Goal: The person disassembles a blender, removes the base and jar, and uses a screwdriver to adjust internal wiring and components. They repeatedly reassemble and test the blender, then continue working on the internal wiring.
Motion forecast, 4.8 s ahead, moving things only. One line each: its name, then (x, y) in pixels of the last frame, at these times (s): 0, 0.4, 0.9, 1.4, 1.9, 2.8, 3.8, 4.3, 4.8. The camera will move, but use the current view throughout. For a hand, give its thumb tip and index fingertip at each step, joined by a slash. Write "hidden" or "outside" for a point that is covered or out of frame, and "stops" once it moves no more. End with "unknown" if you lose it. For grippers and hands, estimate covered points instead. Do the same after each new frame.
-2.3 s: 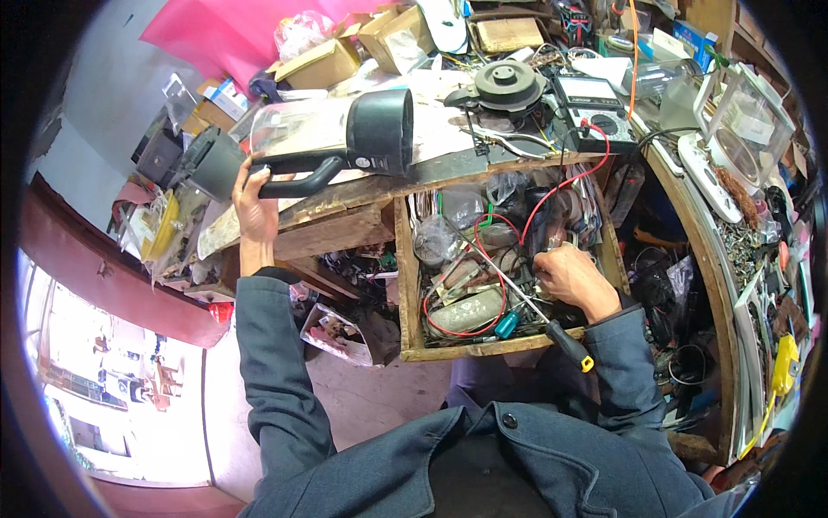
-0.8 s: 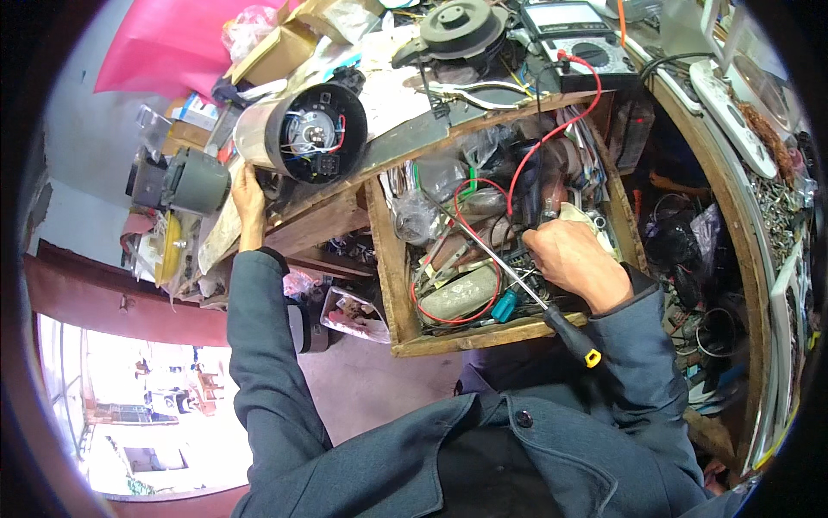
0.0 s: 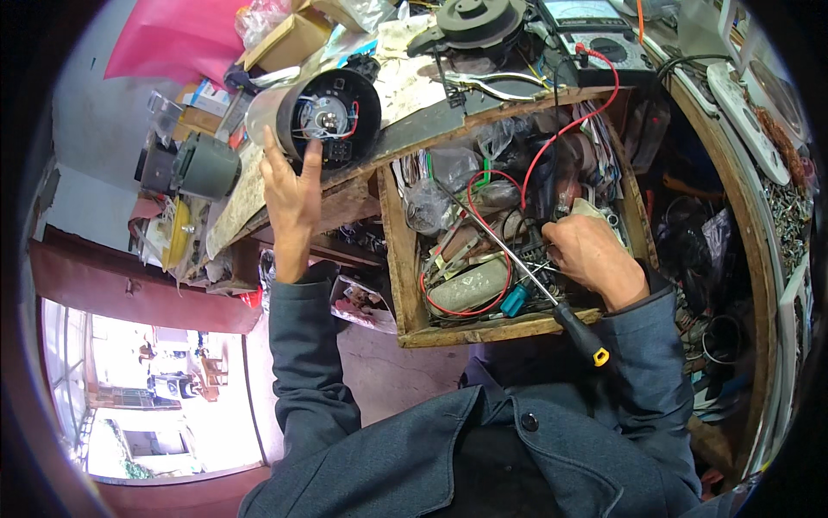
clear blender jar with black base and handle: (314, 120) (288, 119) (269, 120) (264, 126) (269, 117) (309, 121) (319, 110) (322, 117) (315, 124)
left hand: (320, 144)/(265, 126) (255, 141)/(251, 126) (233, 143)/(246, 139) (228, 150)/(244, 146) (231, 136)/(248, 140) (314, 173)/(273, 129) (315, 140)/(284, 108) (317, 155)/(280, 110) (311, 160)/(266, 122)
right hand: (560, 243)/(560, 241) (564, 243)/(566, 241) (562, 245)/(566, 240) (563, 246)/(567, 240) (564, 244)/(567, 238) (543, 226)/(544, 219) (318, 126)/(362, 43) (316, 137)/(351, 44) (459, 220)/(454, 196)

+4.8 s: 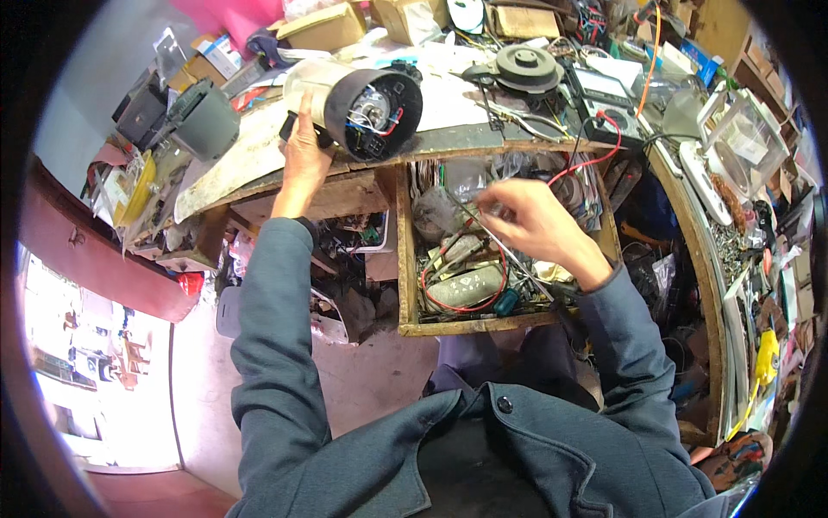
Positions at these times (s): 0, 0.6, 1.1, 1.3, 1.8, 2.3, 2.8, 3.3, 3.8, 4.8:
long screwdriver with black and yellow handle: (532, 281) (545, 277) (613, 189) (598, 80) (597, 82) (595, 84) (595, 84) (595, 84) hidden hidden
red multimeter test lead: (468, 227) (468, 227) (468, 227) (468, 227) (468, 227) (468, 227) (468, 227) (468, 227) (524, 221) (520, 217)
left hand: (329, 143)/(308, 88) (330, 149)/(308, 96) (327, 156)/(311, 119) (324, 157)/(307, 118) (339, 149)/(315, 113) (335, 155)/(310, 122) (426, 273)/(430, 260) (452, 297)/(452, 274) (458, 306)/(452, 285) (458, 293)/(454, 274)
right hand: (486, 221)/(484, 201) (556, 300)/(539, 267) (647, 258)/(637, 221) (641, 126)/(629, 99) (585, 60)/(584, 61) (525, 262)/(517, 249) (516, 309)/(501, 289) (513, 305)/(507, 285) (523, 265)/(527, 254) (547, 277)/(545, 272)

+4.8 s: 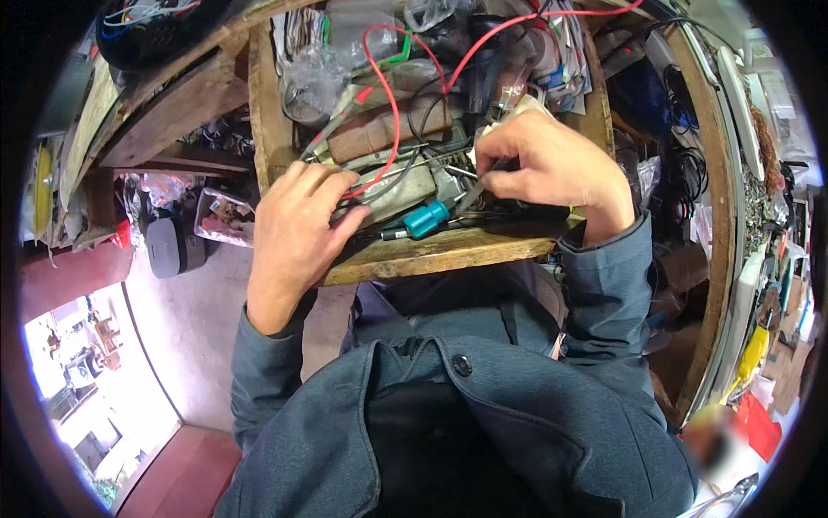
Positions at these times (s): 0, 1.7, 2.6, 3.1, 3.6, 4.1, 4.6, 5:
flat gray pouch with dark underside: (386, 192) (354, 175) (357, 165) (357, 163) (356, 165) (364, 178) stops
small teal-handled screwdriver: (427, 219) (427, 219) (427, 219) (427, 219) (427, 219) (467, 201) hidden hidden
small silver socket: hidden hidden hidden hidden hidden (353, 216) (305, 198) hidden
red multimeter test lead: (446, 89) (463, 104) stops
left hand: (359, 209)/(348, 182) (399, 216)/(398, 213) (410, 219)/(418, 213) (390, 227)/(392, 220) (395, 224)/(394, 218) (346, 205)/(332, 208) (303, 206)/(305, 186) (304, 220)/(309, 211)
right hand: (497, 182)/(492, 171) (483, 179)/(491, 167) (484, 158)/(490, 148) (478, 153)/(494, 143) (481, 155)/(490, 145) (465, 172)/(479, 160) (423, 217)/(428, 207) (397, 223)/(401, 213)

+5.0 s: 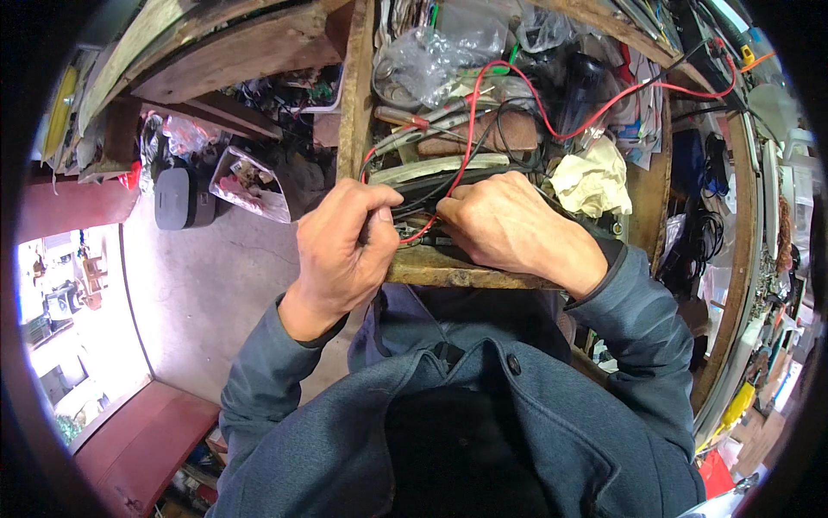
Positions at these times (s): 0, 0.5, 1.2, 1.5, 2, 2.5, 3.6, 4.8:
small silver socket: hidden hidden hidden hidden hidden (399, 176) (391, 171) (439, 214)
slim metal socket wrench handle: hidden hidden hidden hidden (461, 162) (485, 191) (439, 211) (468, 221)
left hand: (381, 206)/(392, 199) (430, 233)/(426, 209) (445, 246)/(434, 233) (441, 216)/(437, 215) (487, 231)/(480, 216) (373, 173)/(409, 142) (378, 173)/(408, 161) (405, 214)/(418, 194)
right hand: (462, 229)/(468, 220) (461, 226)/(461, 212) (486, 223)/(492, 206) (495, 195)/(512, 190) (481, 193)/(470, 154) (502, 214)/(491, 200) (460, 239)/(468, 223) (479, 245)/(482, 225)

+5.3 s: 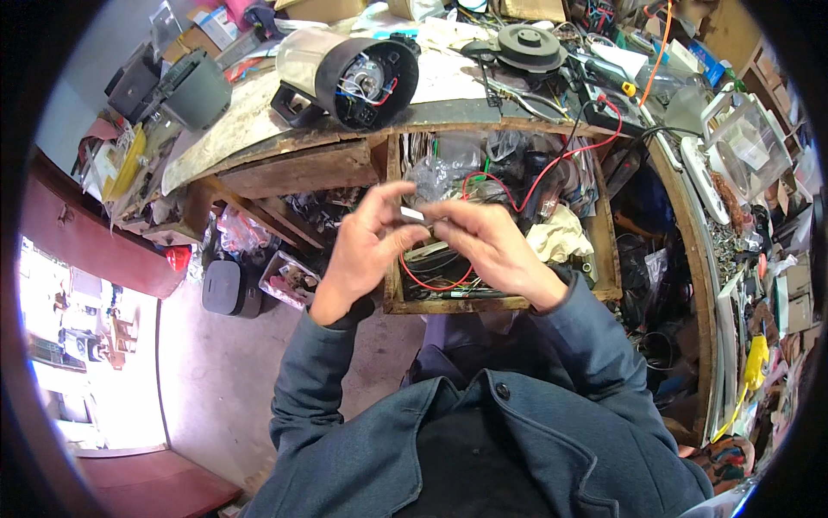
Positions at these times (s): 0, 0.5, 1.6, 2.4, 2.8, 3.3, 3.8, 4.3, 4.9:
slim metal socket wrench handle: (433, 223) (389, 78) hidden hidden hidden hidden hidden hidden hidden
left hand: (414, 227)/(402, 188) (358, 130)/(299, 81) (356, 132)/(300, 81) (388, 111)/(321, 71) (394, 113)/(323, 69) stops
right hand: (440, 224)/(426, 206) (394, 80)/(393, 77) (391, 88)/(393, 81) (415, 62)/(424, 58) (419, 58)/(424, 54) (421, 53)/(425, 51) (426, 62)/(427, 61) (427, 61)/(428, 61) (430, 70)/(433, 72)

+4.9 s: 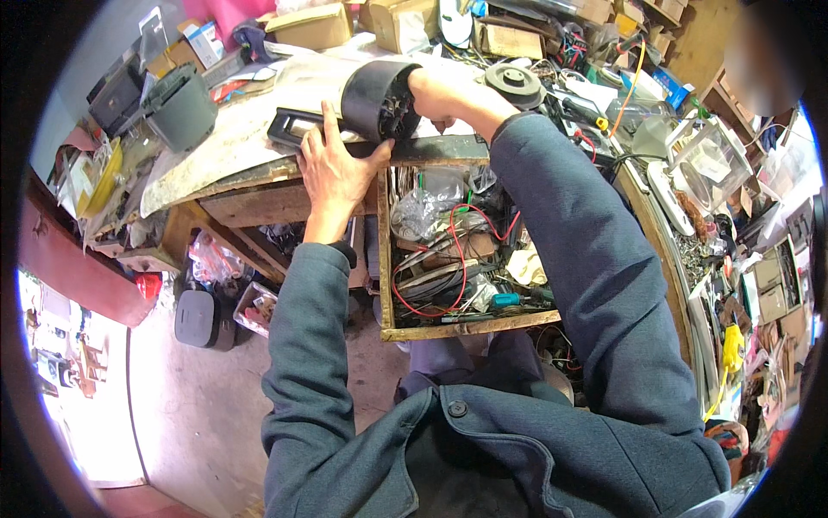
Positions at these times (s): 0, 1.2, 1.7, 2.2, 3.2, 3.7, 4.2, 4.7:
slim metal socket wrench handle: hidden (434, 131) (412, 97) (412, 103) (439, 103) (452, 104) stops
right hand: (424, 106)/(426, 108) (418, 107)/(421, 102) (412, 100)/(413, 86) (411, 108)/(410, 95) (460, 89)/(460, 92) (458, 95)/(454, 95) (468, 100)/(459, 96) (475, 97)/(469, 96)

